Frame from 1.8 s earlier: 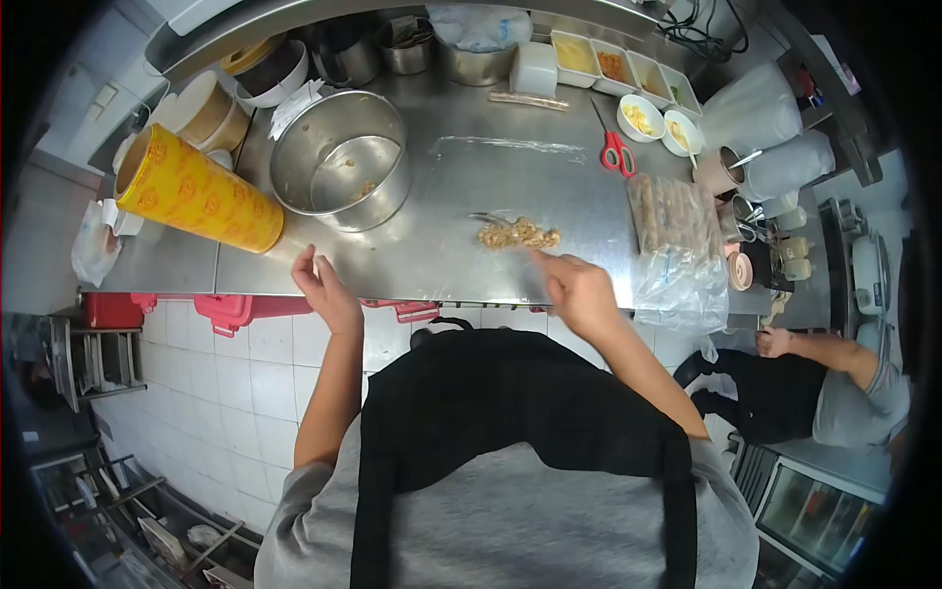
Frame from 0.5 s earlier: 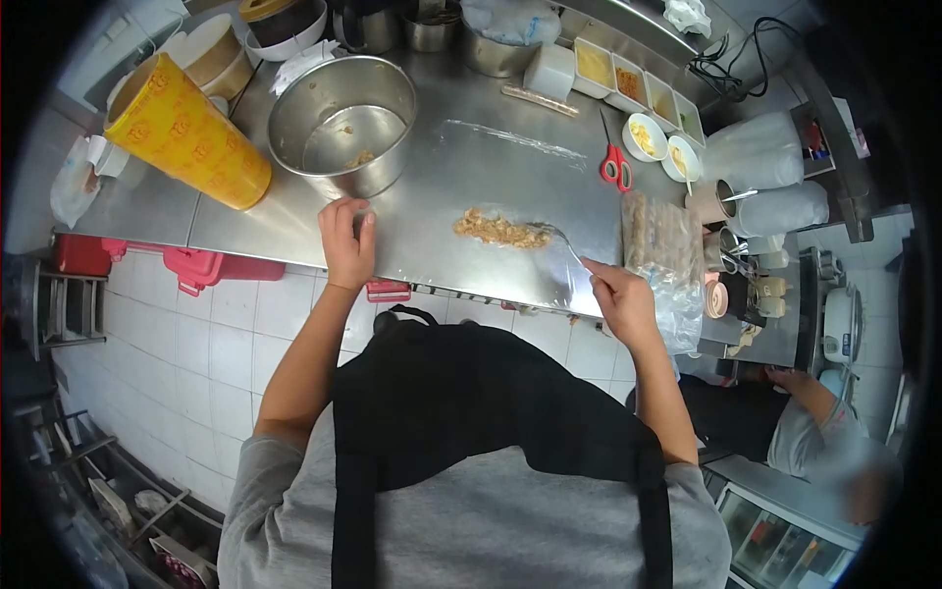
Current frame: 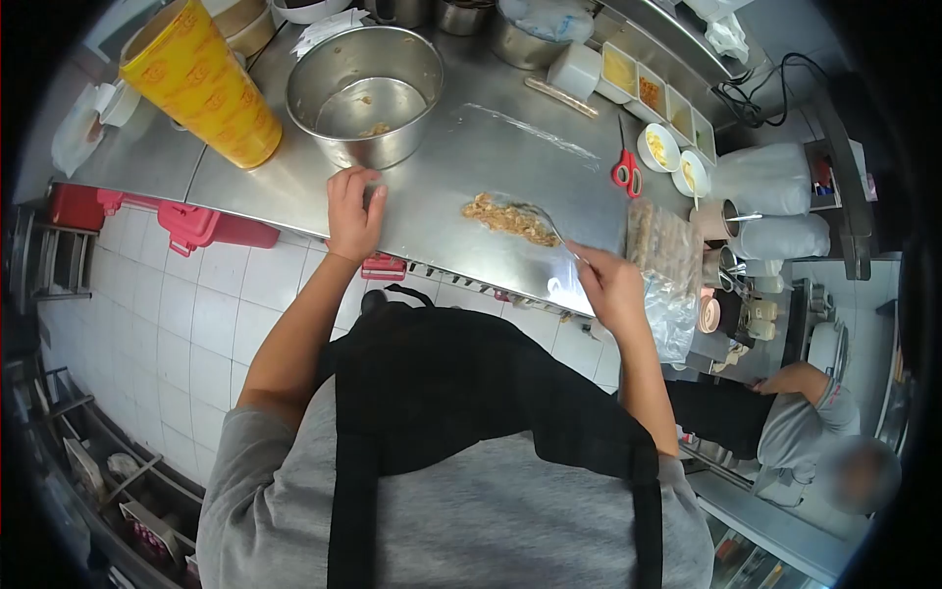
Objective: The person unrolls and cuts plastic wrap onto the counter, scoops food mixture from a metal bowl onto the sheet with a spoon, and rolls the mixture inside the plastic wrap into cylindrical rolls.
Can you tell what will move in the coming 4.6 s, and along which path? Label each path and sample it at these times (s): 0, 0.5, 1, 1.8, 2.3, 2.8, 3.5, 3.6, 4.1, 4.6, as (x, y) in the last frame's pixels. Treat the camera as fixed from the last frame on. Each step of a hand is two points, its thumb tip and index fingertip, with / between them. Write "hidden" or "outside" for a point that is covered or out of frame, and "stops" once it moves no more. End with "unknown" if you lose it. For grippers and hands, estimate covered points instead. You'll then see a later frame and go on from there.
metal spoon: (552, 225) (542, 228) (535, 238) (565, 228) (561, 245) (591, 262) (562, 253) (575, 236) (563, 248) (577, 222)
right hand: (583, 264)/(571, 245) (574, 265)/(564, 246) (563, 276)/(552, 255) (591, 265)/(582, 248) (592, 285)/(582, 268) (614, 303)/(609, 288) (588, 284)/(579, 268) (600, 280)/(591, 263) (586, 279)/(578, 261) (600, 264)/(591, 241)

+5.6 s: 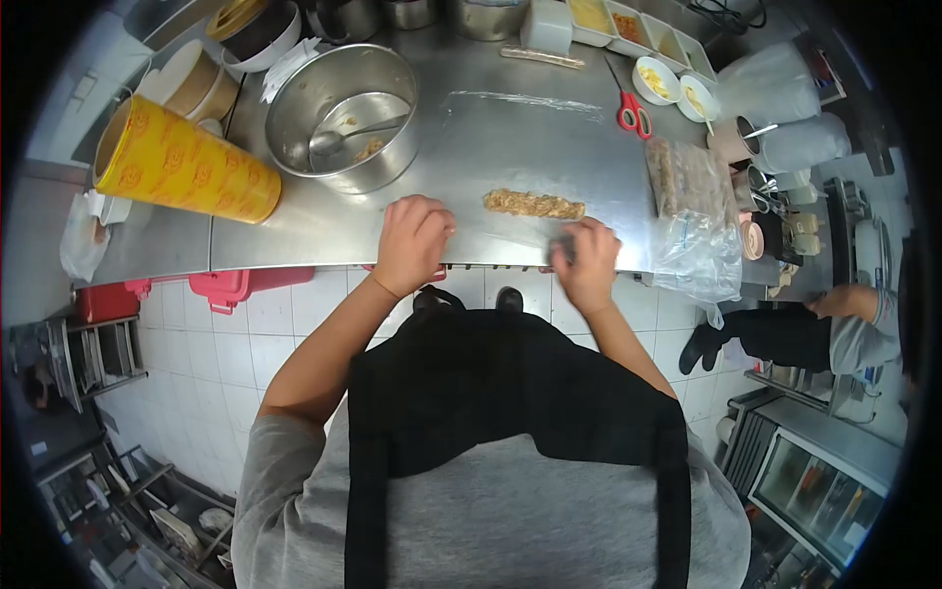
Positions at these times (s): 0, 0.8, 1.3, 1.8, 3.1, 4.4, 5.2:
plastic wrap sheet with food mixture: (533, 205) (535, 202) (537, 180) (533, 183) (531, 181) (525, 124) (528, 95)
left hand: (448, 228)/(449, 222) (446, 165)/(444, 164) (483, 131)/(478, 118) (540, 210)/(539, 181) (527, 195)/(527, 174) (515, 121)/(513, 114) (478, 84)/(480, 81)
right hand: (555, 247)/(565, 230) (628, 217)/(626, 215) (635, 141)/(629, 141) (545, 198)/(546, 179) (546, 195)/(544, 173) (542, 121)/(540, 108) (585, 95)/(584, 85)

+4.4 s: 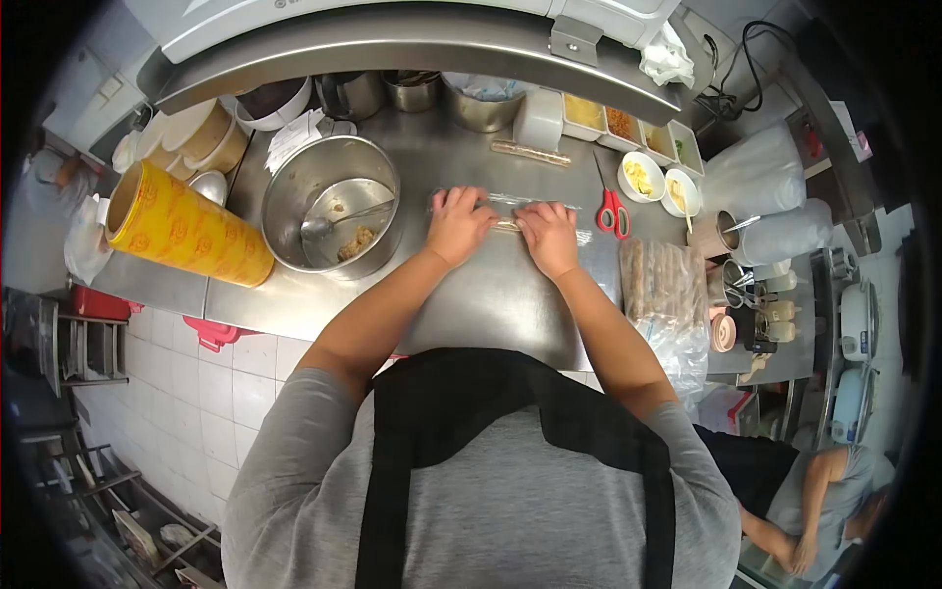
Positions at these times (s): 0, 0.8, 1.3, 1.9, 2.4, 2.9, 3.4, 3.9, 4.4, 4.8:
plastic wrap sheet with food mixture: (505, 224) (512, 194) (499, 301) (501, 324) (501, 237) (507, 208) (495, 354) (508, 198) stops
left hand: (492, 225)/(491, 218) (463, 184)/(464, 181) (440, 296)/(437, 295) (435, 328)/(434, 325) (443, 234)/(444, 227) (457, 197)/(458, 194) (429, 352)/(434, 344) (459, 195)/(458, 197) (493, 190)/(496, 189) (486, 183)/(496, 182)
right hand: (519, 226)/(518, 213) (564, 200)/(564, 190) (566, 309)/(566, 306) (561, 332)/(569, 331) (554, 247)/(560, 244) (553, 225)/(553, 220) (552, 364)/(558, 354) (548, 207)/(551, 206) (525, 183)/(525, 184) (537, 190)/(533, 191)

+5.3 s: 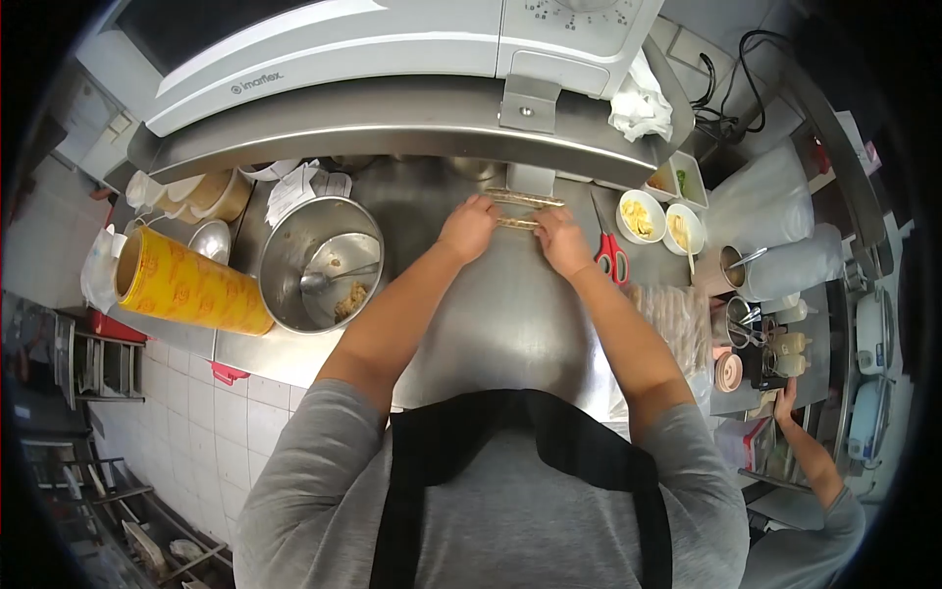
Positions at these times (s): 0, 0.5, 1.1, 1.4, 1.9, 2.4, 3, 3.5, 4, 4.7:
plastic wrap sheet with food mixture: (515, 222) (528, 211) (525, 208) (510, 205) (486, 210) (517, 220) stops
yellow plastic wrap roll: (193, 284) (193, 284) (193, 284) (193, 284) (207, 291) (202, 360) (451, 398) (463, 385) (465, 389) (468, 406)
left hand: (490, 225)/(497, 213) (506, 210)/(510, 198) (504, 226)/(514, 200) (448, 368)/(462, 342) (172, 247)/(138, 227) (133, 403)/(137, 399) (341, 409)/(348, 404) (367, 393)/(367, 382) (449, 395)/(448, 390) (500, 411)/(496, 387)
right hand: (538, 230)/(535, 218) (549, 217)/(546, 206) (549, 222)/(524, 203) (550, 226)/(521, 206) (492, 242)/(474, 215) (349, 403)/(346, 392) (553, 401)/(554, 372) (507, 414)/(510, 399) (522, 389)/(523, 381) (553, 385)/(555, 384)

